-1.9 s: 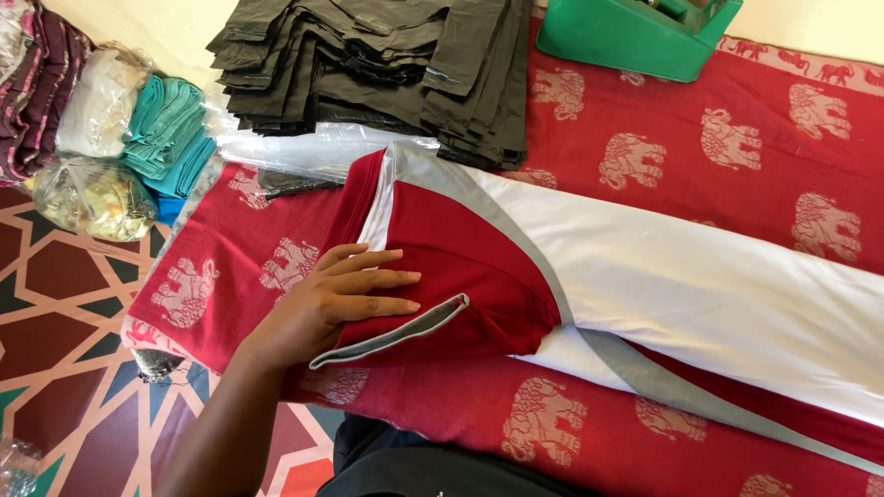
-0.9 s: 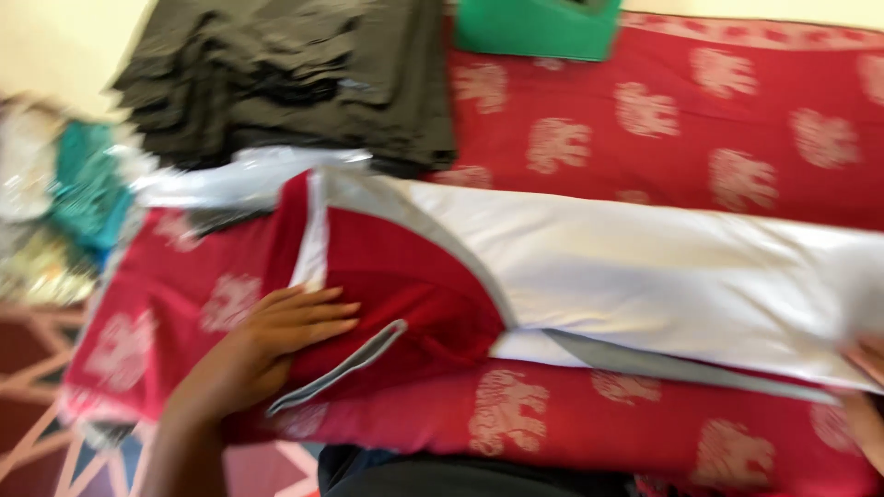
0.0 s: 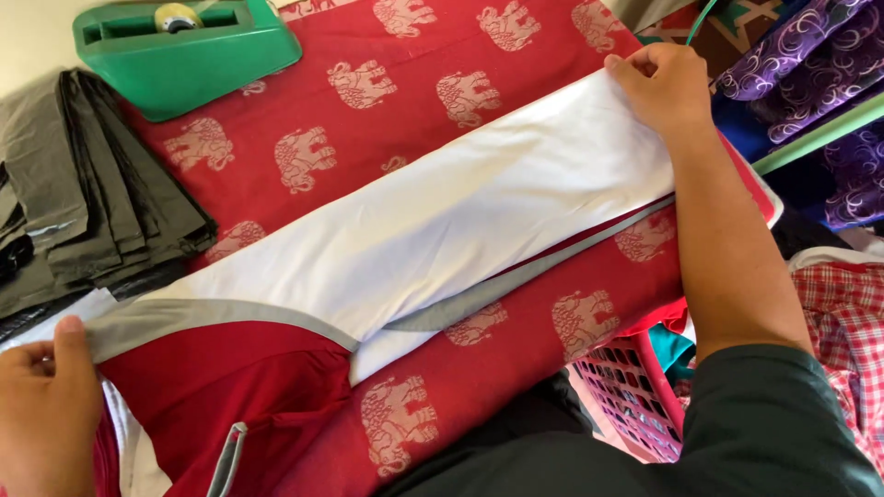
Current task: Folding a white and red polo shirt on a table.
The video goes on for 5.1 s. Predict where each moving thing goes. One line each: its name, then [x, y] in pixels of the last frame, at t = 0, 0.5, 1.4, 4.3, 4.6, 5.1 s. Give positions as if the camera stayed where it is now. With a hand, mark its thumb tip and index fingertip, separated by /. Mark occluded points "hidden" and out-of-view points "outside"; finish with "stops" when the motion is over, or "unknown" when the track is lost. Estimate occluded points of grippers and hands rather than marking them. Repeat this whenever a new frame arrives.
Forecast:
white and red polo shirt: [387, 262] [383, 269] [381, 257] [382, 270] [349, 274] [349, 274]
left hand: [60, 323]/[64, 358] [73, 328]/[66, 356] [202, 363]/[163, 296] [147, 402]/[96, 358] outside/[167, 459] outside
right hand: [615, 64]/[627, 73] [605, 69]/[621, 73] [638, 112]/[646, 94] [526, 158]/[532, 161] [368, 331]/[345, 264] [312, 451]/[278, 448]

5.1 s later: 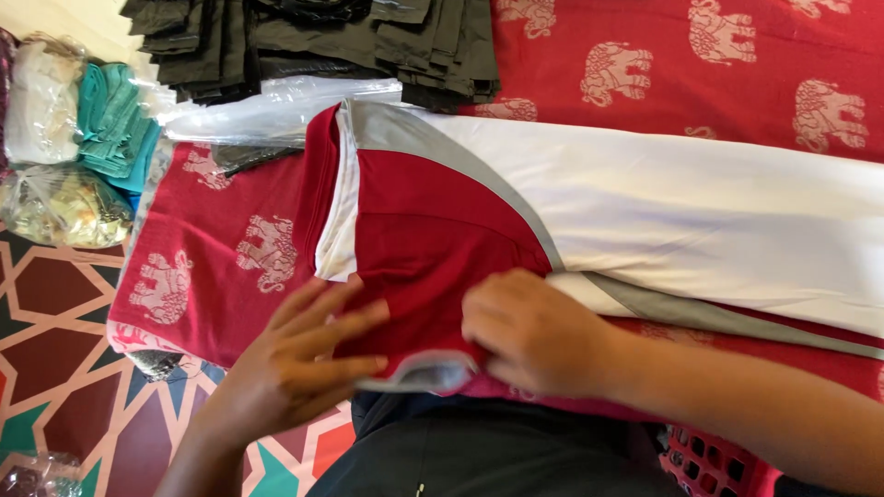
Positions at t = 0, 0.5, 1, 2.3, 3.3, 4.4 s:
white and red polo shirt: [587, 228] [589, 230] [616, 229] [654, 244] [633, 245] [613, 233]
left hand: [367, 387]/[383, 361] [356, 382]/[369, 369] [396, 179]/[390, 174] [501, 245]/[503, 175] [482, 245]/[454, 155] [471, 240]/[468, 159]
right hand: [485, 356]/[473, 335] [495, 388]/[493, 379] [517, 213]/[538, 155] [534, 192]/[549, 157] [782, 254]/[857, 206] outside

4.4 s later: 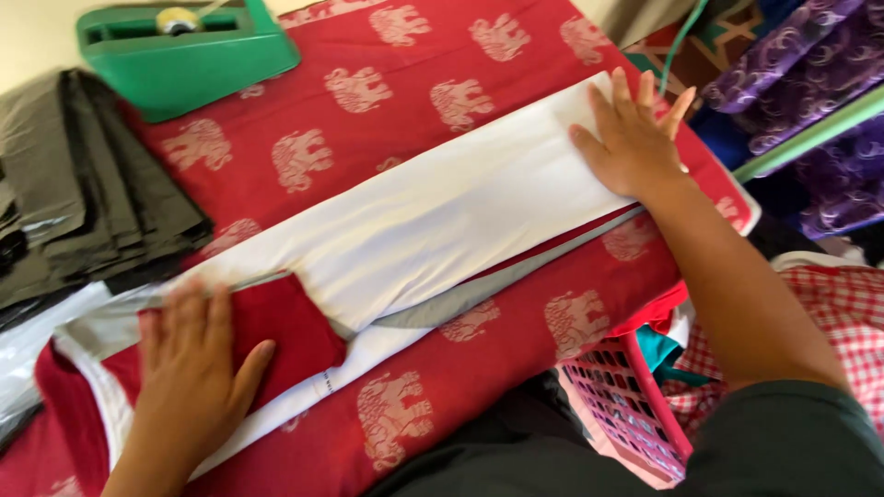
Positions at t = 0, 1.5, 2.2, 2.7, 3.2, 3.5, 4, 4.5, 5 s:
white and red polo shirt: [380, 260] [394, 258] [371, 278] [401, 260] [381, 262] [340, 285] [333, 292] [328, 293] [341, 294]
left hand: [268, 347]/[217, 285] [70, 375]/[76, 414] [75, 362]/[60, 351] [272, 383]/[234, 313] [272, 379]/[239, 307] [276, 381]/[242, 306] [278, 382]/[244, 308] [275, 382]/[242, 307] [271, 388]/[243, 312]

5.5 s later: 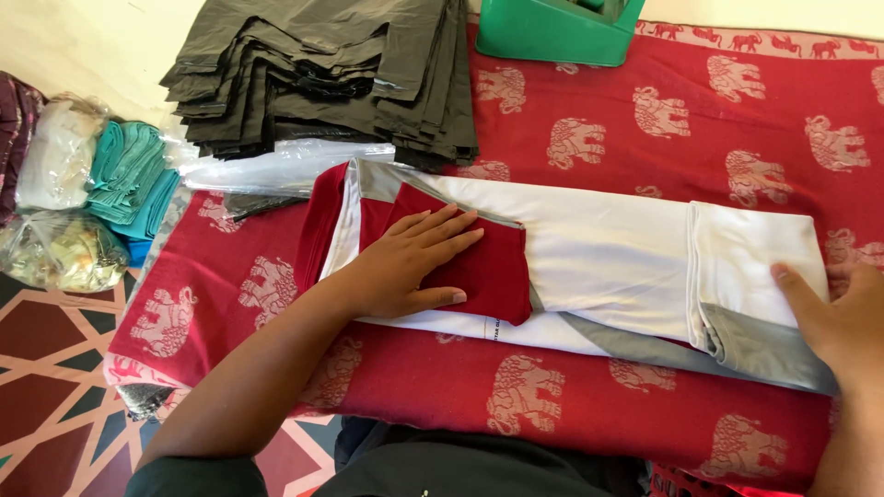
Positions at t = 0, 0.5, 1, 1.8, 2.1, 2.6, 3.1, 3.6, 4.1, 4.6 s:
white and red polo shirt: [559, 269] [563, 268] [520, 252] [456, 247] [429, 240] [422, 241] [487, 236] [581, 250] [571, 249] [579, 251]
left hand: [460, 296]/[478, 229] [461, 294]/[478, 227] [584, 216]/[603, 229] [371, 217]/[368, 215] [333, 219]/[322, 223] [330, 213]/[303, 211] [380, 215]/[367, 222] [534, 209]/[526, 168] [557, 280]/[542, 187] [528, 248]/[531, 194]
right hand: [783, 269]/[827, 277] [815, 303]/[835, 279] [666, 261]/[707, 162] [592, 249]/[603, 200] [559, 260]/[569, 217] [524, 252]/[527, 232] [587, 245]/[596, 211] [711, 236]/[735, 188] [562, 245]/[610, 189] [737, 175]/[781, 146]

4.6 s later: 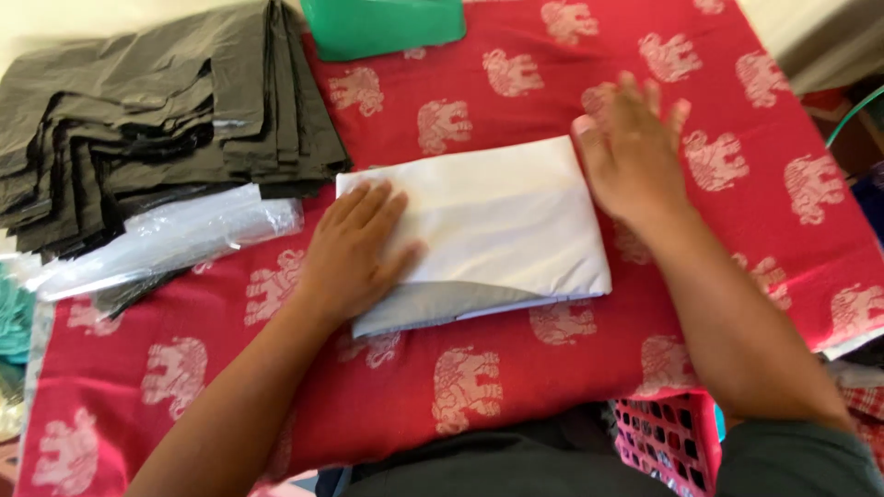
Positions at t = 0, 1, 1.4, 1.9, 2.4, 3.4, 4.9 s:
white and red polo shirt: [470, 235] [463, 229] [473, 244] [465, 235] [470, 238] [497, 191] [447, 254]
left hand: [421, 248]/[407, 194] [470, 280]/[434, 194] [447, 277]/[416, 200] [352, 215]/[341, 175] [350, 214]/[345, 176] [363, 248]/[351, 186] [370, 207]/[367, 203]
right hand: [577, 122]/[606, 84] [500, 267]/[480, 239] [483, 204]/[494, 151] [430, 333]/[412, 262] [413, 322]/[385, 291] [569, 215]/[562, 163] [489, 181]/[499, 186]

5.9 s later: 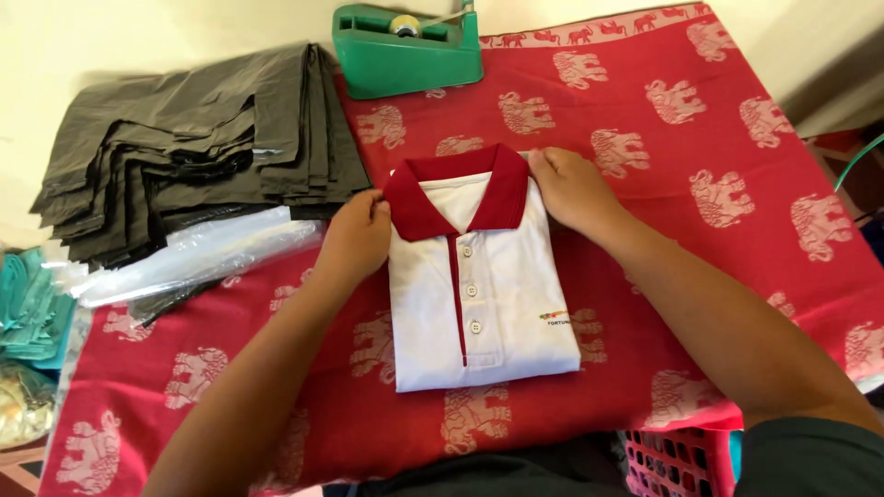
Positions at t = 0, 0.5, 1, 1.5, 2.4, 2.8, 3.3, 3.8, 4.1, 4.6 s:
left hand: [383, 206]/[381, 197] [385, 188]/[396, 176] [389, 181]/[397, 189] [400, 183]/[401, 185] [384, 187]/[394, 191] [369, 177]/[377, 173] [457, 244]/[433, 193] [455, 246]/[381, 186] [427, 245]/[373, 219] [434, 255]/[428, 258]
right hand: [528, 157]/[530, 176] [523, 166]/[521, 162] [529, 177]/[532, 167] [532, 170]/[532, 168] [538, 174]/[537, 169] [555, 139]/[551, 129] [457, 238]/[472, 187] [520, 210]/[546, 182] [511, 229]/[544, 198] [504, 230]/[517, 223]

